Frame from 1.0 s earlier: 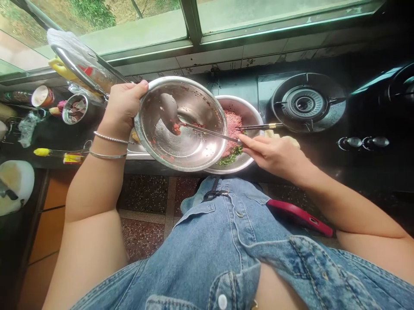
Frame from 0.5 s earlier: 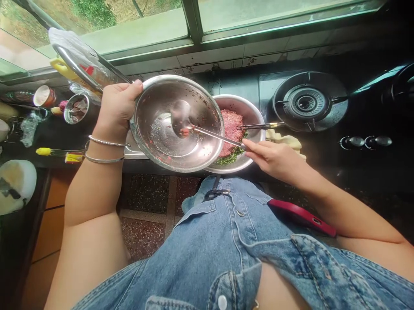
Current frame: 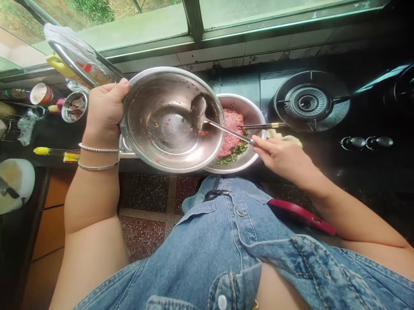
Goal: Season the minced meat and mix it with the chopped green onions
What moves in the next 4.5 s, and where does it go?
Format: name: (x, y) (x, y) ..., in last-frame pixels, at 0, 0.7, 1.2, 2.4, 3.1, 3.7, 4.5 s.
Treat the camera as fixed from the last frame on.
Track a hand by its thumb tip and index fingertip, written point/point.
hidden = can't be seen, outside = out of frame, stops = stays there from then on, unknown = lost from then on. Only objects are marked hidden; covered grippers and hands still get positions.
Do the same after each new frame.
small steel mixing bowl: (173, 120) (174, 109) (182, 104) (184, 92) (181, 99) (182, 112) (183, 117)
metal ladle with wooden handle: (230, 132) (220, 135) (208, 140) (219, 148) (229, 131) (218, 135) (212, 139)
left hand: (128, 82)/(128, 96) (125, 80)/(117, 106) (130, 83)/(125, 112) (127, 99)/(129, 127) (134, 98)/(132, 126) (147, 87)/(138, 111) (161, 80)/(146, 97)
right hand: (255, 149)/(251, 138) (237, 150)/(229, 141) (234, 161)/(223, 150) (245, 164)/(237, 152) (247, 149)/(243, 137) (244, 146)/(235, 138) (240, 143)/(229, 137)

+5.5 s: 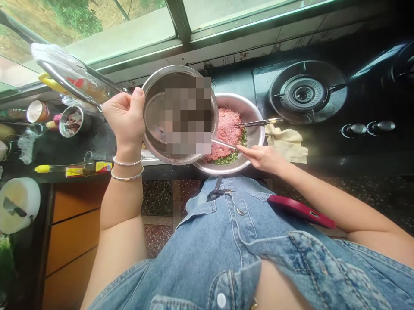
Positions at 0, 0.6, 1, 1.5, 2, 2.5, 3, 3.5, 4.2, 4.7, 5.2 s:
small steel mixing bowl: (178, 115) (176, 121) (180, 123) (180, 123) (177, 114) (179, 115) (179, 114) (182, 106) (168, 106) (159, 114) (177, 118)
metal ladle with wooden handle: (223, 144) (222, 139) (222, 137) (226, 140) (217, 141) (219, 129) (240, 154) (218, 145) (245, 155) (255, 144) (213, 123)
left hand: (140, 90)/(136, 114) (152, 94)/(144, 115) (162, 94)/(154, 115) (159, 96)/(151, 117) (159, 83)/(149, 107) (164, 86)/(152, 109) (164, 85)/(152, 109) (172, 82)/(157, 106) (135, 79)/(132, 105) (112, 86)/(106, 106) (135, 82)/(129, 99)
right hand: (243, 155)/(235, 146) (244, 152)/(235, 143) (243, 152)/(233, 141) (243, 150)/(235, 142) (238, 154)/(231, 144) (237, 145)/(231, 134) (263, 176)/(256, 163) (231, 159)/(225, 149) (262, 172)/(256, 162) (272, 166)/(265, 155) (237, 141)/(228, 131)

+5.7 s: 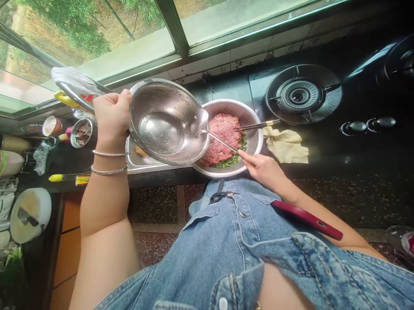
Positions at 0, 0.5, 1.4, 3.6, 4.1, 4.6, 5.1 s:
small steel mixing bowl: (166, 122) (166, 120) (178, 113) (154, 114) (155, 114) (150, 114) (151, 112)
metal ladle with wooden handle: (226, 145) (225, 146) (228, 142) hidden (256, 148) (251, 149) (257, 152)
left hand: (130, 93)/(125, 111) (136, 90)/(129, 110) (153, 89)/(144, 114) (105, 105)/(107, 129) (108, 109)/(112, 132) (102, 110)/(108, 135) (96, 117)/(103, 140)
right hand: (244, 161)/(238, 151) (243, 156)/(235, 149) (250, 153)/(243, 149) unknown

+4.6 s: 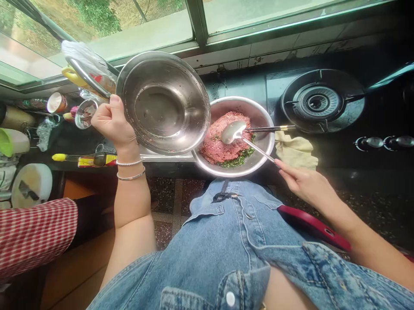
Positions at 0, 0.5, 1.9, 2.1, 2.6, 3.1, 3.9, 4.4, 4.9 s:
small steel mixing bowl: (163, 103) (164, 101) (166, 109) (166, 112) (164, 107) (162, 109) (191, 102) (166, 93) (173, 95)
metal ladle with wooden handle: (261, 152) (266, 155) (262, 157) (263, 152) (259, 157) (274, 151) (214, 146) (216, 154) (219, 147)
left hand: (114, 93)/(117, 121) (108, 100)/(112, 125) (109, 109)/(119, 121) (112, 113)/(123, 118) (108, 114)/(120, 113) (103, 119)/(116, 120) (138, 117)/(145, 142) (99, 114)/(122, 135) (103, 117)/(126, 135)
right hand: (282, 173)/(275, 161) (290, 178)/(283, 167) (280, 180)/(276, 170) (279, 178)/(273, 167) (277, 179)/(272, 170) (290, 177)/(285, 166) (225, 157)/(213, 150) (244, 170)/(231, 162) (250, 163)/(235, 155)

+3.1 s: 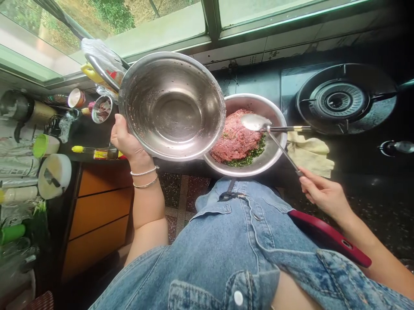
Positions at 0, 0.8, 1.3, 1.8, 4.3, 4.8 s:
small steel mixing bowl: (172, 106) (201, 99) (177, 89) (184, 92) (203, 86) (197, 85)
metal ladle with wooden handle: (285, 152) (222, 144) (223, 153) (227, 145) (251, 141) (257, 139)
left hand: (117, 114)/(128, 116) (149, 113)/(155, 138) (114, 110)/(134, 130) (117, 113)/(138, 131) (172, 110)/(175, 133) (171, 112)/(172, 133)
right hand: (300, 180)/(296, 169) (233, 156)/(221, 148) (252, 170)/(238, 161) (259, 163)/(243, 154) (284, 159)/(270, 149) (281, 159)/(271, 149)

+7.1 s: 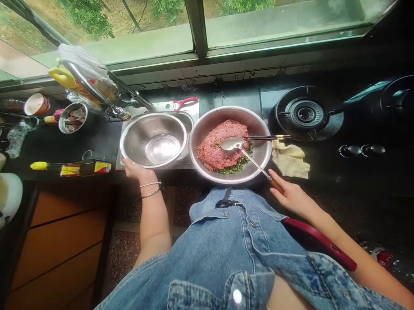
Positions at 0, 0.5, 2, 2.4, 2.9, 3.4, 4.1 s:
small steel mixing bowl: (153, 140) (163, 141) (167, 137) stops
metal ladle with wooden handle: (256, 164) (259, 167) (241, 163) (213, 160) (213, 151) (209, 144) (208, 161)
pair of dark chopsticks: (267, 138) (267, 138) (267, 138) (267, 138) (265, 136) (283, 144) (274, 149)
left hand: (127, 158)/(133, 156) (143, 149)/(149, 148) (225, 166)/(230, 172) (208, 173)/(208, 177) (208, 158)/(206, 163) (199, 167)/(199, 154) (195, 190)/(197, 178)
right hand: (272, 188)/(267, 171) (277, 195)/(276, 177) (245, 177)/(242, 185) (270, 143)/(277, 149) (262, 128)/(262, 133) (290, 137)/(285, 142) (276, 154)/(271, 153)

